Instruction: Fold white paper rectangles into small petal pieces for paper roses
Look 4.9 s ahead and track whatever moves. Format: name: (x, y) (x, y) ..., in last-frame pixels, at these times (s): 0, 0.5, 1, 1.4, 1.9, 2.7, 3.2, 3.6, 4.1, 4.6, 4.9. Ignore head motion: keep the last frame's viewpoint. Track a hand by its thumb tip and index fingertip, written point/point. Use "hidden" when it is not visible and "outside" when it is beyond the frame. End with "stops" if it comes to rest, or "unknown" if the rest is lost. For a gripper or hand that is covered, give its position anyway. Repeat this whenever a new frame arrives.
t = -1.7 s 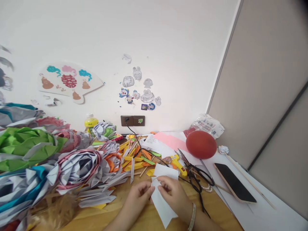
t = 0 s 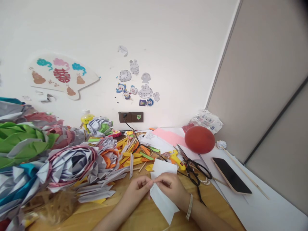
white paper petal piece: (163, 202) (163, 204) (164, 205) (160, 202) (148, 185) (152, 173) (152, 173) (152, 173) (152, 172) (155, 170) (157, 184)
left hand: (155, 181)/(154, 191) (158, 184)/(155, 190) (157, 184)/(154, 193) (156, 182)/(152, 193) (143, 167)/(143, 177) (154, 178)/(153, 187) (155, 179)/(155, 188) (160, 188)/(156, 188) (157, 186)/(153, 188) (149, 181)/(150, 173) (151, 183)/(153, 177)
right hand: (158, 183)/(152, 185) (156, 185)/(159, 187) (158, 185)/(161, 190) (157, 183)/(160, 188) (159, 192)/(150, 192) (154, 186)/(154, 185) (154, 183)/(157, 177) (156, 184)/(156, 176) (157, 176)/(156, 173) (161, 180)/(157, 178) (159, 179)/(157, 183)

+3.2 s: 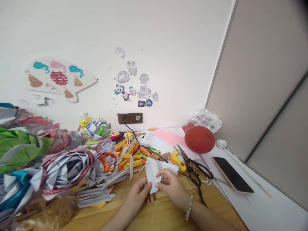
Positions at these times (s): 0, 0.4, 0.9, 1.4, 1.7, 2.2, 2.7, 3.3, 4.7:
white paper petal piece: (153, 175) (153, 175) (152, 174) (155, 172) (158, 186) (160, 195) (158, 198) (157, 202) (156, 206)
left hand: (156, 181)/(155, 190) (161, 189)/(156, 189) (158, 188)/(154, 190) (149, 183)/(150, 174) (151, 185)/(153, 179) (155, 181)/(152, 194) (154, 181)/(152, 190) (157, 183)/(154, 193) (157, 183)/(156, 188)
right hand: (155, 185)/(157, 179) (157, 186)/(156, 177) (158, 178)/(156, 175) (161, 181)/(157, 179) (160, 180)/(157, 185) (160, 180)/(155, 177) (159, 183)/(152, 184) (158, 185)/(154, 184) (156, 187)/(156, 184)

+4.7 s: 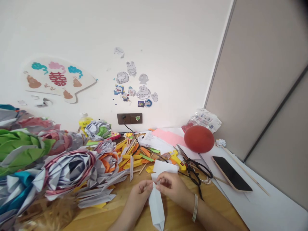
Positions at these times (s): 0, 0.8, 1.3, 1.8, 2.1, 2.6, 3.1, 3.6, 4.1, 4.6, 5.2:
white paper petal piece: (156, 206) (157, 207) (156, 203) (155, 207) (154, 210) (154, 211) (148, 188) (154, 185) (153, 187) stops
left hand: (157, 183)/(157, 188) (155, 182)/(154, 188) (154, 180)/(152, 186) (154, 182)/(152, 190) (156, 183)/(153, 190) (155, 182)/(151, 191) (142, 172)/(139, 176) (148, 177)/(146, 180) (148, 181)/(151, 181) (147, 178)/(147, 189) (150, 185)/(149, 188)
right hand: (157, 187)/(156, 184) (156, 187)/(155, 188) (156, 184)/(153, 186) (155, 187)/(158, 190) (155, 186)/(161, 191) (156, 186)/(159, 195) (155, 191)/(156, 188) (161, 180)/(161, 179) (160, 180)/(160, 180) (162, 180)/(159, 183) (161, 184)/(156, 181)

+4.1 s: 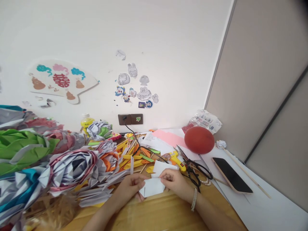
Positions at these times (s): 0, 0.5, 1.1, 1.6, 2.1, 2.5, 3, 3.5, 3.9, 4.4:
left hand: (148, 181)/(151, 181) (147, 178)/(147, 189) (150, 185)/(149, 188) (150, 187)/(149, 188) (152, 187)/(149, 188) (154, 188)/(151, 191) (152, 188)/(150, 190) (151, 185)/(150, 188) (150, 184)/(150, 183) (149, 179)/(147, 177)
right hand: (160, 181)/(160, 180) (162, 180)/(159, 183) (161, 184)/(156, 182) (159, 184)/(155, 185) (161, 187)/(157, 187) (157, 189)/(155, 192) (157, 187)/(157, 192) (162, 185)/(156, 187) (163, 179)/(157, 172) (160, 178)/(158, 174)

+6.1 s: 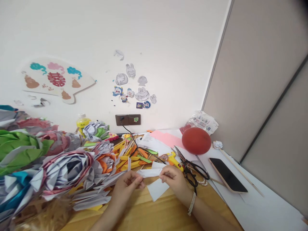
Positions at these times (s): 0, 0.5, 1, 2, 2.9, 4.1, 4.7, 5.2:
white paper petal piece: (150, 173) (150, 175) (151, 174) (151, 175) (152, 184) (151, 188) stops
left hand: (144, 176)/(141, 183) (146, 178)/(143, 184) (146, 178)/(144, 186) (145, 177)/(143, 184) (152, 186)/(148, 184) (152, 191)/(147, 194) (154, 192)/(150, 196) (152, 188)/(153, 187)
right hand: (160, 177)/(161, 178) (158, 179)/(155, 181) (160, 175)/(160, 167) (160, 176)/(163, 174) (156, 187)/(156, 182) (159, 191)/(156, 186) (157, 192)/(154, 189) (156, 190)/(153, 189)

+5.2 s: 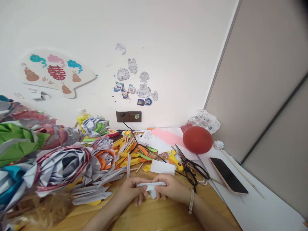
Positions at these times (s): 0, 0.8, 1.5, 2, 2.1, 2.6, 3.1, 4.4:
left hand: (151, 186)/(153, 184) (151, 185)/(154, 184) (147, 179)/(150, 183) (153, 188)/(151, 186) (154, 189)/(151, 192) (153, 188)/(146, 195) (152, 197)/(158, 200) (150, 188)/(145, 197)
right hand: (155, 188)/(152, 187) (153, 185)/(154, 189) (155, 183)/(152, 183) (156, 187)/(153, 182) (156, 188)/(154, 182) (159, 181)/(158, 179) (153, 185)/(149, 185) (158, 176)/(157, 179)

